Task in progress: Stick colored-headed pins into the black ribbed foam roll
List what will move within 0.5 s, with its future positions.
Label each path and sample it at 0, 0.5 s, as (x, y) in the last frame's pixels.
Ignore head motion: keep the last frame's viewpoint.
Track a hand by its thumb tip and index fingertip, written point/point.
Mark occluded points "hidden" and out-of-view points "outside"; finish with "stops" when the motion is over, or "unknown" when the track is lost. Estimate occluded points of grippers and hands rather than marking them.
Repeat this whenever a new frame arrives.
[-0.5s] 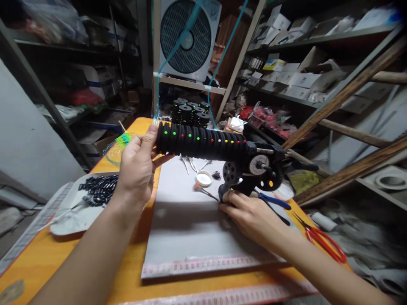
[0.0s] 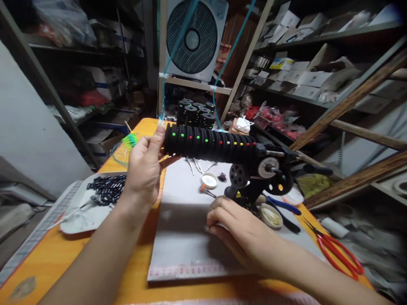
colored-headed pin: (207, 229) (162, 120)
right hand: (216, 224)/(214, 229) (173, 121)/(165, 123)

